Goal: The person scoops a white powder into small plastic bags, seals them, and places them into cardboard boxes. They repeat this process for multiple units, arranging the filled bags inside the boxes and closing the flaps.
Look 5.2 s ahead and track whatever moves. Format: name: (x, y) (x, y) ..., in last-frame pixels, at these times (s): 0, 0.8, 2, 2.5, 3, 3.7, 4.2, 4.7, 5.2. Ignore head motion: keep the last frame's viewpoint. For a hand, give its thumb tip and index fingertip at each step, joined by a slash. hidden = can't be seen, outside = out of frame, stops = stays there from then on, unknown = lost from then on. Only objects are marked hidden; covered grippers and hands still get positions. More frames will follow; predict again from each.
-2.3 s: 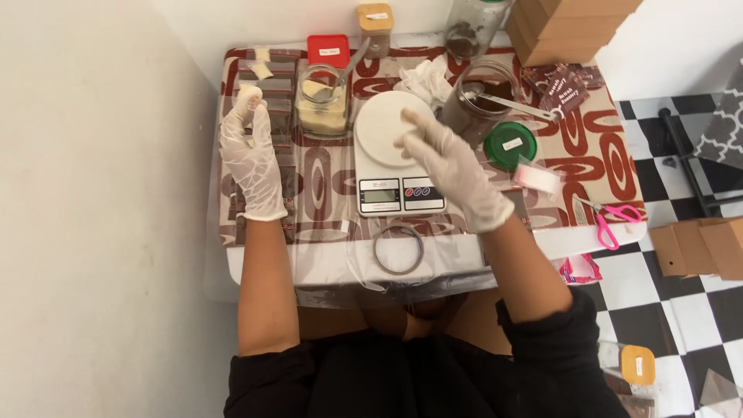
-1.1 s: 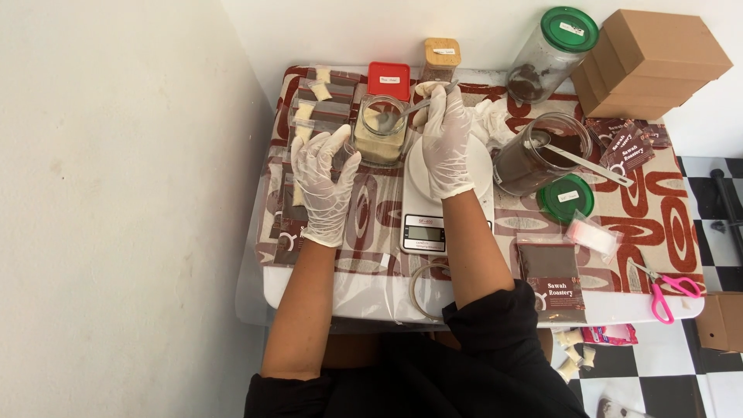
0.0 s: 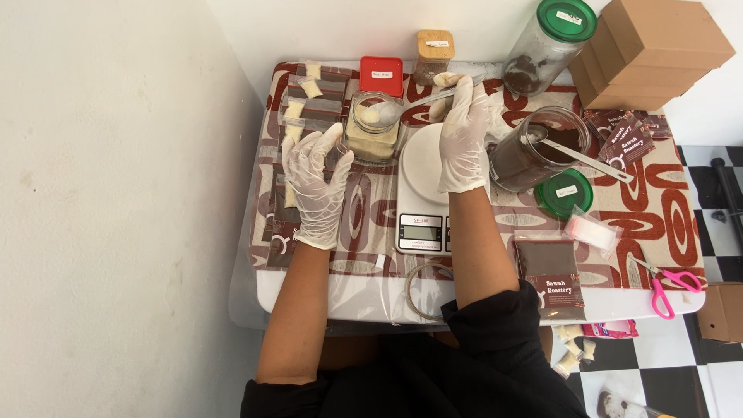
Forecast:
metal spoon: (418, 102) (414, 112) (413, 123) (425, 95) (406, 106) (422, 102) (427, 100) (429, 100) (433, 97)
small clear zip bag for white powder: (340, 144) (345, 146) (371, 158) (355, 149) stops
left hand: (350, 150)/(336, 130) (355, 152)/(341, 131) (381, 166)/(372, 144) (364, 156)/(354, 137) stops
right hand: (467, 80)/(444, 84) (469, 78)/(445, 87) (433, 96)/(420, 91) (457, 84)/(436, 80) (434, 85)/(418, 87) (471, 78)/(453, 84) (475, 77)/(453, 83) (479, 76)/(456, 82) (486, 74)/(459, 77)

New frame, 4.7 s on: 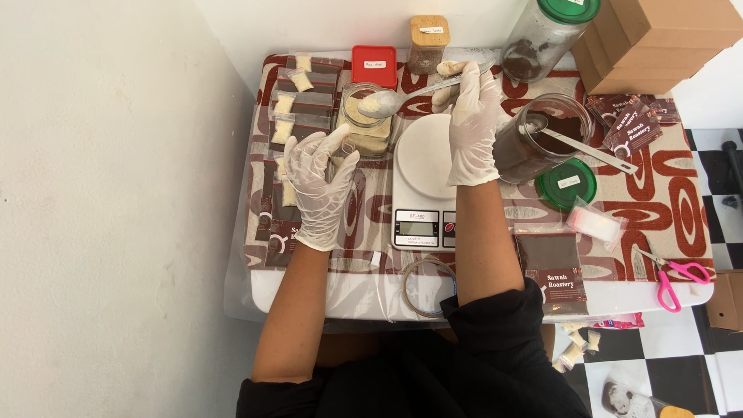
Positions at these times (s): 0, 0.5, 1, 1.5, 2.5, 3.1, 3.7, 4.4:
metal spoon: (421, 92) (425, 89) (418, 98) (410, 104) (402, 113) (413, 94) (392, 102) (415, 94)
small clear zip bag for white powder: (347, 147) (347, 147) (348, 148) (351, 151) (362, 153) (337, 142) (334, 146) (342, 146)
left hand: (355, 150)/(343, 131) (355, 149)/(342, 130) (355, 148)/(344, 132) (361, 152)/(348, 133) (370, 158)/(359, 136) (345, 148)/(331, 128) (342, 148)/(329, 130) (351, 149)/(337, 129)
right hand: (474, 65)/(450, 72) (480, 63)/(452, 67) (472, 63)/(448, 72) (447, 68)/(425, 81) (422, 84)/(402, 84) (450, 76)/(428, 73) (413, 83)/(400, 84) (463, 67)/(444, 73)

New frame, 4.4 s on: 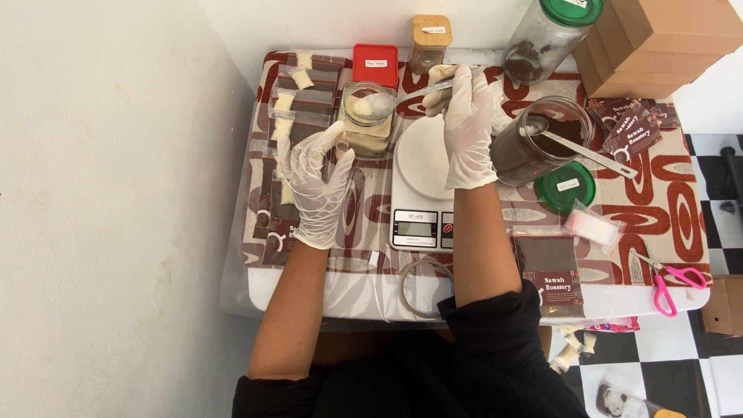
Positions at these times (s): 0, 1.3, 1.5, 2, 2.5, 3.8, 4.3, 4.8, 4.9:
metal spoon: (416, 94) (424, 91) (421, 92) (411, 103) (405, 111) (385, 106) (412, 92) (417, 91) (418, 90)
left hand: (351, 148)/(337, 128) (353, 147)/(337, 126) (353, 146)/(338, 126) (356, 147)/(342, 128) (365, 151)/(353, 130) (341, 148)/(329, 129) (345, 147)/(331, 129) (351, 148)/(337, 129) (352, 148)/(339, 132)
right hand: (465, 68)/(445, 74) (476, 66)/(452, 73) (476, 65)/(453, 71) (457, 66)/(433, 79) (435, 78)/(415, 89) (399, 86)/(387, 89) (462, 68)/(440, 72) (469, 63)/(446, 71) (471, 63)/(441, 71)

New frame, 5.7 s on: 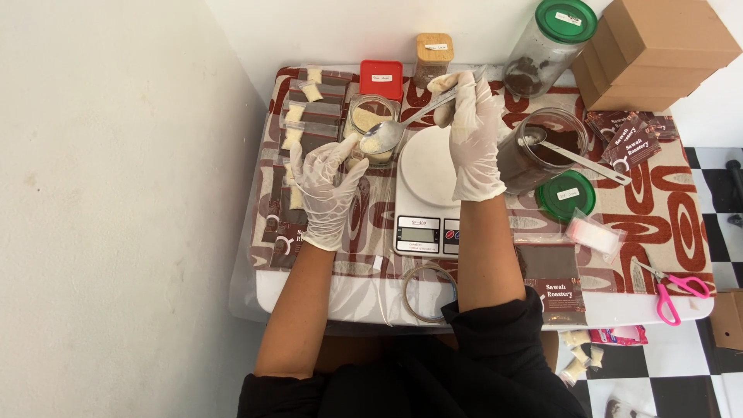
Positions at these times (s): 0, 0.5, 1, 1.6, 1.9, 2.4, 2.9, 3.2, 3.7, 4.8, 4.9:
metal spoon: (418, 114) (410, 117) (398, 131) (426, 91) (392, 110) (416, 104) (419, 106) (422, 101) (416, 112) (402, 108) (402, 108)
small clear zip bag for white powder: (354, 157) (361, 163) (370, 165) (340, 151) (334, 150) (340, 151) (346, 151) (349, 153) (353, 157) (344, 161) (343, 161)
left hand: (367, 156)/(354, 139) (375, 160)/(364, 143) (379, 173)/(372, 151) (341, 155)/(340, 140) (335, 155)/(334, 139) (347, 155)/(341, 139) (354, 155)/(345, 139) (359, 156)/(347, 140) (366, 158)/(353, 142) (352, 160)/(340, 148) (357, 160)/(338, 144)
right hand: (467, 77)/(445, 91) (440, 84)/(420, 95) (409, 98)/(402, 103) (453, 81)/(436, 69) (405, 97)/(393, 99) (457, 80)/(432, 88) (465, 79)/(444, 87) (475, 76)/(447, 81) (457, 78)/(434, 90) (415, 92)/(437, 62) (350, 145)/(354, 139)

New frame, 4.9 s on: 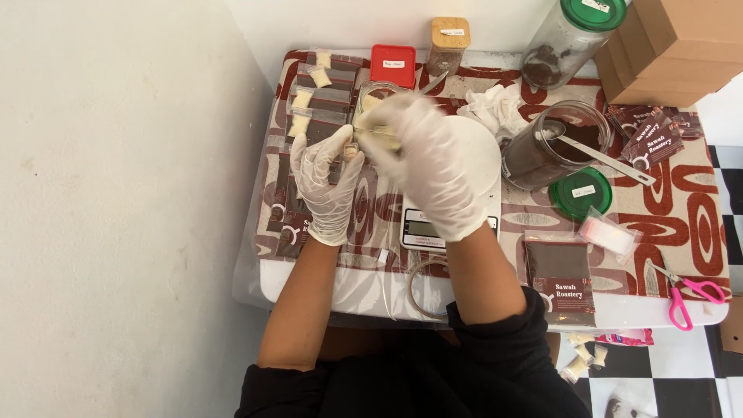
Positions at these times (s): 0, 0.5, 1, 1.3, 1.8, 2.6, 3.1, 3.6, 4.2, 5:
small clear zip bag for white powder: (351, 151) (357, 153) (364, 150) (364, 149) (365, 147) (368, 151) (363, 153) (367, 156) (368, 157) (370, 149)
left hand: (364, 151)/(345, 134) (369, 155)/(356, 143) (378, 163)/(365, 151) (379, 158)/(364, 146) (373, 151)/(367, 141) (369, 149)/(364, 141) (354, 148)/(356, 138) (362, 150)/(361, 143) (359, 149)/(362, 144) (380, 156)/(371, 140)
right hand: (358, 134)/(362, 128) (365, 146)/(361, 144) (372, 147)/(368, 139) (370, 148)/(370, 139) (365, 144)/(365, 138) (367, 151)/(366, 144) (372, 145)/(372, 137) (371, 152)/(372, 141) (374, 152)/(374, 142) (375, 148)/(374, 139)

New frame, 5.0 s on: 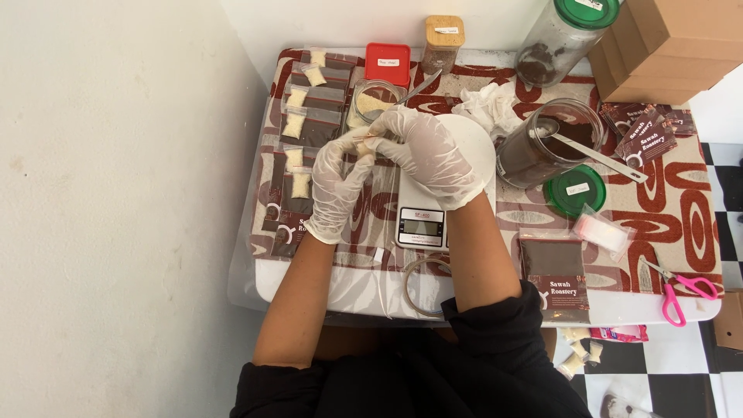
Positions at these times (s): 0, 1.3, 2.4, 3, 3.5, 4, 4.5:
small clear zip bag for white powder: (366, 146) (464, 237) (555, 283) stops
roll of clear tape: (431, 287) (431, 287) (441, 297) (451, 292) (465, 293) (519, 304) (517, 310)
left hand: (376, 153)/(366, 137) (312, 180)/(321, 145) (427, 299)/(427, 292) (440, 268)/(447, 257) (475, 280)/(471, 278) (522, 317)/(530, 306) (520, 317)/(536, 280)
right hand: (371, 145)/(370, 136) (459, 233)/(458, 217) (452, 324)/(447, 311) (454, 320)/(454, 317) (455, 317)/(462, 313) (571, 300)/(574, 287) (642, 291)/(669, 269)

